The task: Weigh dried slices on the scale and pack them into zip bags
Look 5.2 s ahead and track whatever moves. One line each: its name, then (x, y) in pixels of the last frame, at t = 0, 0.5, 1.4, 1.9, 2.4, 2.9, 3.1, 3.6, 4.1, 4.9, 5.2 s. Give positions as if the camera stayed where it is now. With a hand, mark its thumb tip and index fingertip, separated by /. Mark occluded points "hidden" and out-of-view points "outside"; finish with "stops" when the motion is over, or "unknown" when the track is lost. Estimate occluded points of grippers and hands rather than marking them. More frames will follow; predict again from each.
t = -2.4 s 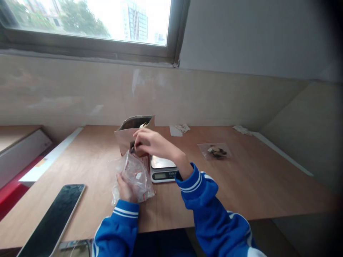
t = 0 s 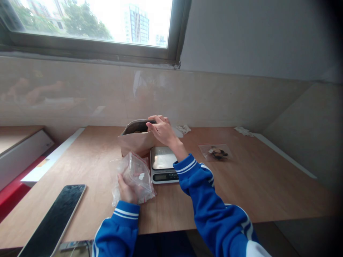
clear zip bag with red seal: (135, 175) (143, 176) (150, 183) (136, 183) (136, 180) (137, 179) (135, 182) stops
clear zip bag with red seal: (216, 152) (216, 152) (216, 152) (216, 152) (217, 152) (216, 154) (200, 165) (171, 183) (169, 178) (173, 182) (170, 175)
handful of dried slices: (218, 153) (218, 153) (218, 153) (218, 153) (218, 153) (206, 167) (201, 173) (167, 187) (166, 184) (165, 179) (163, 175)
left hand: (120, 171)/(136, 168) (134, 172)/(138, 167) (132, 159)/(133, 159) (124, 168)/(119, 157) (138, 178)/(135, 166) (136, 173)/(136, 161) (139, 170)/(139, 161) (164, 175)/(160, 182) (164, 173)/(160, 184) (150, 178)/(161, 173) (153, 178)/(161, 170)
right hand: (146, 124)/(147, 130) (150, 158)/(149, 161) (158, 199)/(157, 191) (139, 185)/(141, 176) (201, 159)/(205, 152) (217, 156)/(216, 156) (217, 159)/(216, 158) (182, 166)/(185, 165) (165, 182)/(164, 191) (193, 173)/(187, 184) (189, 173)/(186, 185)

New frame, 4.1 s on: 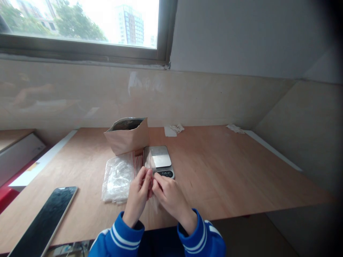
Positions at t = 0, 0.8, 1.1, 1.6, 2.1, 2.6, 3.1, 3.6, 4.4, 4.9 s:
clear zip bag with red seal: (152, 175) (156, 178) (155, 172) (148, 173) (145, 171) (142, 172) (125, 175) (123, 179) stops
handful of dried slices: (155, 182) (154, 178) (152, 174) (147, 181) (147, 174) (144, 172) (150, 119) (129, 111) (126, 129) (127, 126)
left hand: (153, 172)/(150, 183) (140, 177)/(152, 172) (143, 177)/(152, 169) (138, 176)/(140, 167) (139, 176)/(140, 167) (133, 171)/(133, 170) (113, 173)/(113, 173) (113, 179)/(113, 181) stops
right hand: (155, 181)/(154, 189) (181, 170)/(175, 181) (176, 170)/(174, 183) (156, 177)/(148, 167) (142, 192)/(145, 168) (140, 187)/(142, 166) (144, 122)/(152, 110) (123, 115)/(125, 101) (122, 134)/(117, 123) (127, 129)/(124, 126)

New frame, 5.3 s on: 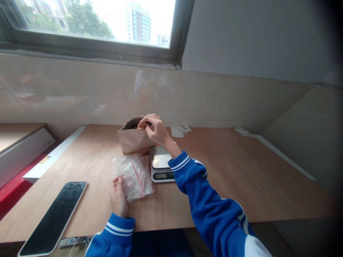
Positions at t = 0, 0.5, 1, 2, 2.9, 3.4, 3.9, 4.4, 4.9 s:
brown paper pouch with red label: (136, 137) (136, 137) (136, 137) (142, 143) (133, 136) stops
clear zip bag with red seal: (130, 176) (132, 175) (135, 173) (129, 181) (128, 181) (129, 180) (126, 182) (123, 185) (128, 184)
stack of empty clear zip bags: (134, 179) (134, 179) (134, 179) (134, 179) (127, 181) (130, 181) (125, 182) (121, 185) (124, 185)
left hand: (122, 177)/(121, 177) (128, 181)/(123, 173) (128, 168)/(133, 168) (122, 158)/(121, 159) (136, 188)/(134, 173) (146, 173)/(140, 160) (138, 180)/(138, 168) (128, 183)/(136, 176) (135, 154)/(127, 154)
right hand: (147, 126)/(139, 126) (155, 138)/(152, 133) (148, 160)/(147, 163) (144, 148)/(143, 129) (132, 153)/(133, 140) (184, 174)/(174, 171) (181, 178)/(171, 175) (185, 174)/(176, 170) (205, 163)/(202, 160)

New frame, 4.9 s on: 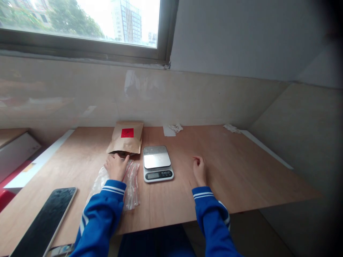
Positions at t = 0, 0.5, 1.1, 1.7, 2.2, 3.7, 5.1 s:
brown dried slice: hidden hidden (146, 152) (153, 152) stops
left hand: (127, 156)/(119, 157) (128, 154)/(124, 157) (143, 154)/(142, 155) (137, 168)/(132, 157) (115, 157)/(113, 155) (161, 157)/(158, 146) unknown

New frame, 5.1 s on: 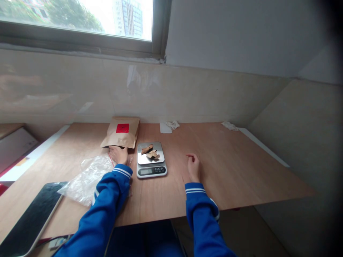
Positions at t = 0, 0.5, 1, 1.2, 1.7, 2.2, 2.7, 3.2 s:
clear zip bag with red seal: (94, 180) (94, 180) (94, 180) (94, 180) (94, 180) (94, 180) (110, 177) (105, 176)
tan dried slices: hidden hidden (124, 153) (138, 161) (145, 155) stops
right hand: (191, 158)/(187, 156) (191, 159)/(186, 157) (190, 159)/(186, 157) (191, 159)/(186, 157) (190, 158)/(186, 157) (189, 159)/(185, 158) (190, 158)/(185, 156) (123, 176)/(119, 178)

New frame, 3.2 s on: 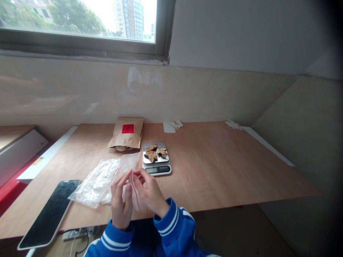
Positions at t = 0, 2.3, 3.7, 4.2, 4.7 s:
clear zip bag with red seal: (129, 178) hidden (119, 170) (105, 171) (107, 168)
brown dried slice: (152, 148) (152, 148) (134, 156) hidden hidden
tan dried slices: (162, 153) (151, 157) hidden hidden hidden
tan dried slices: (151, 156) hidden (135, 172) (132, 171) (126, 162)
right hand: (132, 175)/(128, 176) (156, 158)/(152, 154) (132, 158)/(127, 152) (137, 166)/(131, 162) (133, 173)/(137, 156)

